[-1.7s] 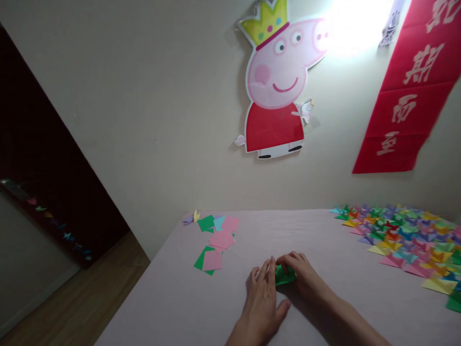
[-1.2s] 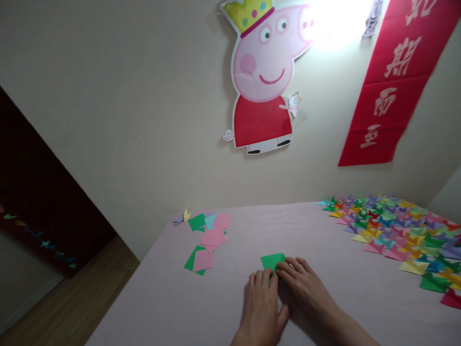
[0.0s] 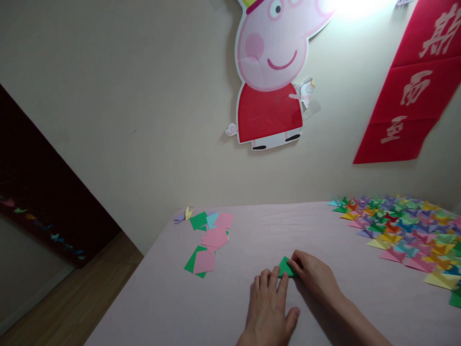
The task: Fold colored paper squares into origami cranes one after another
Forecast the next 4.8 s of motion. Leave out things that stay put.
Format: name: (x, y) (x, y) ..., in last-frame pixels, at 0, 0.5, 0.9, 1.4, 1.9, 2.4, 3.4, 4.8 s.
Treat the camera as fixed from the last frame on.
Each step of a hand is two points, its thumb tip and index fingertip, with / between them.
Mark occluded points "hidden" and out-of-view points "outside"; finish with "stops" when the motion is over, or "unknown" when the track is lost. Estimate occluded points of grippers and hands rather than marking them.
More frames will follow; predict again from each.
green origami paper: (286, 268) (286, 266) (286, 266) (289, 267) (288, 269) (288, 268) (293, 282) (286, 274)
left hand: (301, 311)/(287, 274) (300, 308)/(288, 271) (302, 309)/(290, 274) (303, 306)/(288, 275) (296, 306)/(274, 275) (292, 304)/(268, 269) (297, 317)/(289, 278) (294, 319)/(289, 281)
right hand: (291, 260)/(294, 268) (291, 258)/(293, 267) (290, 258)/(292, 266) (290, 268)/(287, 266) (305, 275)/(294, 264) (310, 268)/(302, 258) (304, 290)/(298, 289) (288, 263)/(291, 270)

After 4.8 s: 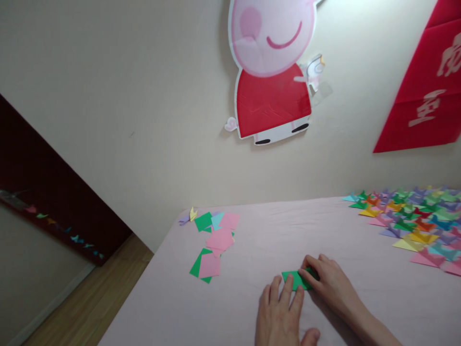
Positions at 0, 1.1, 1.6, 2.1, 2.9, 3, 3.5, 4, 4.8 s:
green origami paper: (298, 280) (295, 278) (296, 277) (294, 276) (296, 283) (296, 283) (286, 278) (287, 272) (287, 272)
left hand: (309, 330)/(302, 288) (309, 322)/(297, 290) (309, 320)/(295, 292) (301, 315)/(280, 277) (286, 295)/(288, 292) (285, 295)/(285, 292) (285, 298)/(277, 275) (286, 297)/(288, 281) (304, 320)/(289, 282)
right hand: (300, 267)/(304, 274) (299, 267)/(304, 274) (299, 281)/(292, 261) (328, 286)/(310, 259) (314, 300)/(293, 287) (317, 297)/(296, 285) (289, 270)/(300, 284) (284, 262)/(288, 269) (285, 262)/(287, 268)

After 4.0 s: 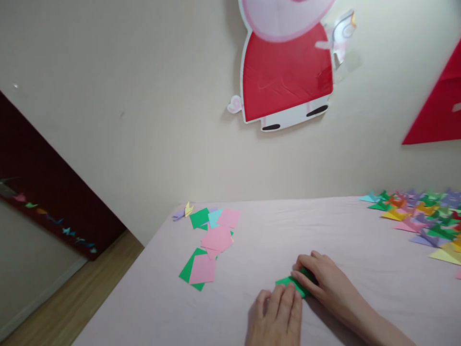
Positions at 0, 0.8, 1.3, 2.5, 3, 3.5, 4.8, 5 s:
green origami paper: (296, 283) (296, 283) (296, 285) (296, 287) (297, 260) (290, 259) (286, 262) (286, 277)
left hand: (295, 316)/(297, 295) outside/(299, 296) outside/(300, 297) (284, 312)/(279, 309) (302, 276)/(276, 235) (286, 248)/(272, 235) (284, 252)/(274, 237) (287, 258)/(277, 237)
right hand: (292, 271)/(298, 280) (293, 270)/(296, 278) (294, 271)/(296, 279) (322, 297)/(296, 260) (305, 261)/(303, 262) (303, 262)/(293, 238) (299, 262)/(294, 265) (294, 272)/(294, 278)

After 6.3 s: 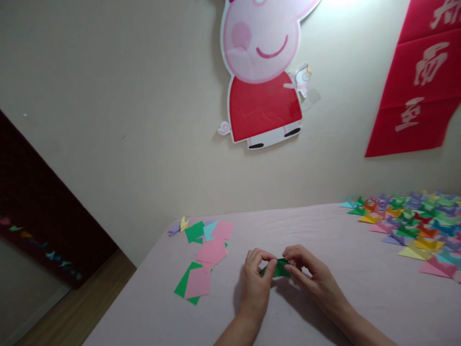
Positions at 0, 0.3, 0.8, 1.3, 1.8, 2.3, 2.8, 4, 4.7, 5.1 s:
green origami paper: (279, 268) (280, 269) (280, 272) (279, 272) (276, 251) (286, 258) (289, 259) (289, 272) (286, 270) (282, 266)
right hand: (287, 265)/(287, 265) (285, 264)/(290, 270) (286, 265)/(289, 269) (285, 264)/(288, 272) (286, 269)/(283, 275) (287, 266)/(280, 259) (289, 265)/(281, 264) (286, 265)/(282, 266) (284, 262)/(286, 264) (284, 263)/(286, 270)

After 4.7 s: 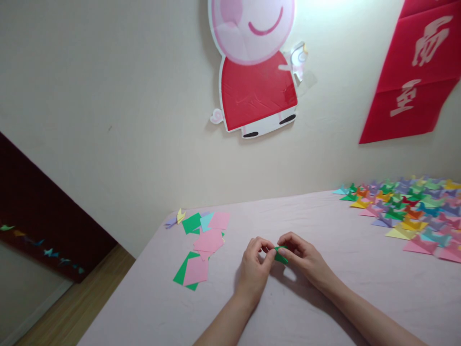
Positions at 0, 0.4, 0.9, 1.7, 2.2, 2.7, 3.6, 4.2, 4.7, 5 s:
green origami paper: (280, 255) (276, 251) (278, 259) (276, 248) (273, 247) (276, 249) (278, 251) (281, 266) (284, 263) (284, 263)
left hand: (273, 250)/(274, 254) (271, 247)/(270, 249) (274, 250)/(273, 255) (276, 250)/(276, 255) (272, 253)/(275, 252) (274, 251)/(276, 254) (273, 251)/(272, 259) (277, 285)/(284, 266) (292, 296)/(289, 273) (294, 299)/(290, 275)
right hand: (278, 247)/(280, 250) (278, 248)/(280, 255) (277, 251)/(279, 252) (279, 247)/(280, 244) (280, 251)/(276, 252) (279, 248)/(278, 254) (281, 244)/(281, 251) (279, 254)/(278, 256) (280, 250)/(278, 252) (293, 262)/(280, 251)

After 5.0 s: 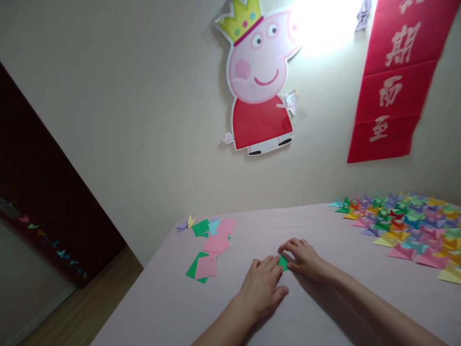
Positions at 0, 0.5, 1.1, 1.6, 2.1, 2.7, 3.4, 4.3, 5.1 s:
left hand: (290, 290)/(287, 272) (298, 298)/(288, 269) (292, 302)/(282, 268) (288, 298)/(281, 265) (291, 291)/(284, 264) (292, 293)/(286, 268) (297, 300)/(287, 264) (288, 278)/(287, 264) (283, 270)/(288, 264)
right hand: (292, 263)/(280, 253) (288, 254)/(288, 257) (289, 260)/(284, 260) (288, 256)/(284, 261) (288, 257)/(289, 264) (284, 252)/(288, 257) (284, 250)/(287, 256) (288, 251)/(289, 254) (292, 251)/(287, 248)

